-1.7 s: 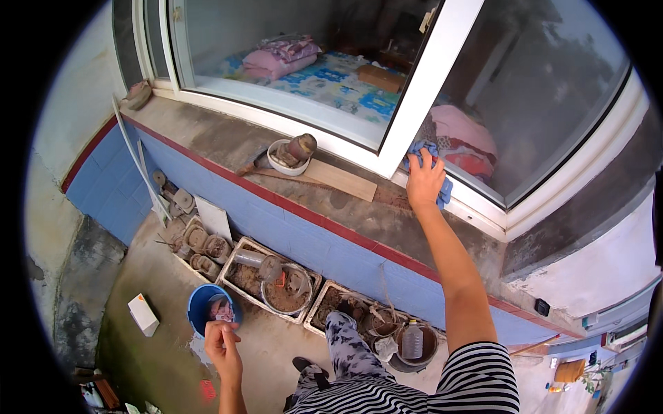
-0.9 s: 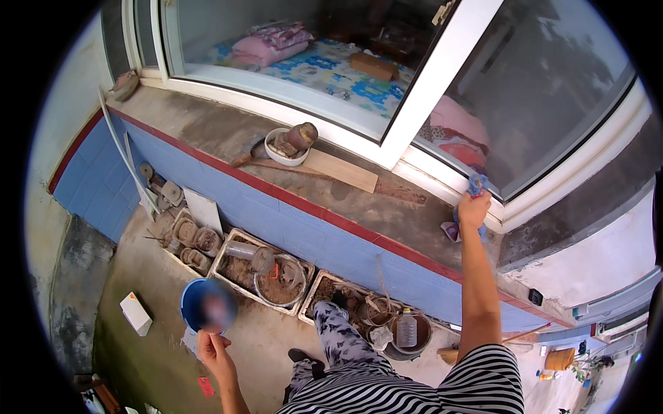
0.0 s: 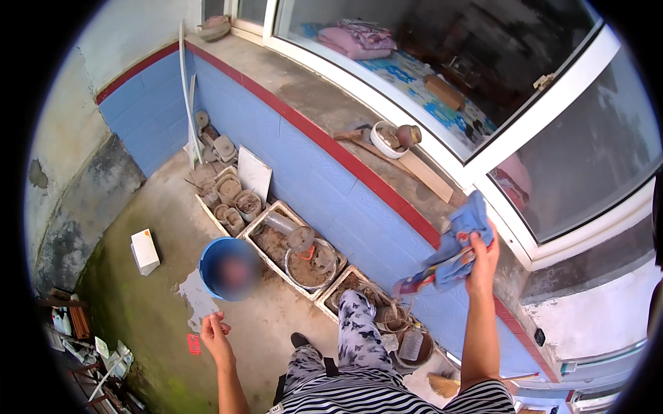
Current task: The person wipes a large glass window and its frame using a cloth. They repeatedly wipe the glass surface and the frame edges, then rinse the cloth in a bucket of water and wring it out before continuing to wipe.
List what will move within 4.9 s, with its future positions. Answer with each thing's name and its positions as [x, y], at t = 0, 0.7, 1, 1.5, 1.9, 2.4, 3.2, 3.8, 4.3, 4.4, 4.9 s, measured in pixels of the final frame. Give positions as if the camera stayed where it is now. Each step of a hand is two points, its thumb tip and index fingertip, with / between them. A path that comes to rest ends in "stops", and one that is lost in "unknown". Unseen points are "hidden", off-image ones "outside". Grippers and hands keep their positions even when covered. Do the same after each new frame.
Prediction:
blue patterned cloth: [456, 248] [269, 273] [240, 278] [252, 286] [247, 291] [240, 284] [243, 283] [244, 280] [242, 276] [242, 276] [231, 265]
pink cloth: [235, 271] [235, 271] [235, 271] [235, 271] [235, 271] [228, 283] [225, 280] [233, 270] [232, 274] [233, 274] [222, 267]
left hand: [210, 315]/[221, 318] [219, 332]/[224, 333] [222, 314]/[226, 315] [233, 291]/[233, 292] [228, 280]/[231, 293] [229, 284]/[235, 285] [226, 275]/[238, 281] [220, 277]/[245, 276] [252, 287]/[237, 284] [253, 290]/[236, 282] [215, 275]/[237, 278]
right hand: [470, 229]/[478, 213] [278, 263]/[275, 264] [246, 267]/[242, 271] [254, 281]/[258, 275] [240, 282]/[245, 276] [236, 278]/[243, 271] [230, 287]/[235, 285] [244, 258]/[232, 266] [231, 270]/[237, 269] [231, 269]/[237, 266] [228, 270]/[229, 261]

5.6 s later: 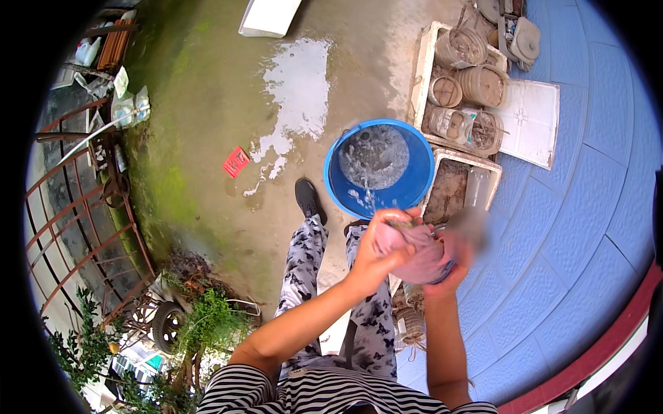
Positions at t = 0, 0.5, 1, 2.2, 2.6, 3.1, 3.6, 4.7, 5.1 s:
blue patterned cloth: [443, 267] [412, 229] [406, 255] [422, 248] [112, 262] hidden hidden hidden hidden
pink cloth: [411, 252] hidden hidden [422, 268] [113, 245] hidden hidden hidden hidden
left hand: [413, 252]/[410, 215] [428, 309]/[439, 298] [423, 321]/[427, 316] [410, 325]/[420, 314] [103, 211]/[146, 185] unknown
right hand: [462, 242]/[450, 238] [403, 224]/[399, 232] [380, 243]/[390, 253] [406, 202]/[395, 214] [89, 258]/[91, 190] unknown

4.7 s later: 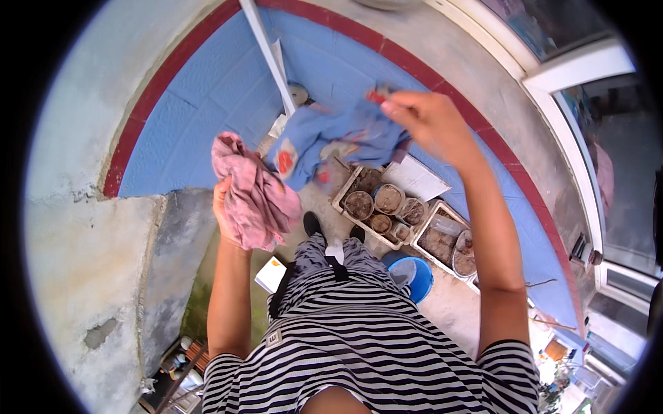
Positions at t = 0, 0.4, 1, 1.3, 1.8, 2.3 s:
blue patterned cloth: [337, 140] [420, 119] [377, 149] [286, 218] [272, 270] hidden
pink cloth: [252, 197] [309, 192] [334, 185] [249, 240] [248, 282] hidden
left hand: [223, 182]/[244, 155] [281, 176]/[305, 148] [299, 168]/[324, 136] [234, 224]/[242, 206] [235, 274]/[247, 265] unknown
right hand: [395, 91]/[399, 110] [443, 108]/[408, 100] [372, 175]/[372, 133] [396, 129]/[388, 137] [371, 233]/[370, 239] [369, 228]/[367, 228]

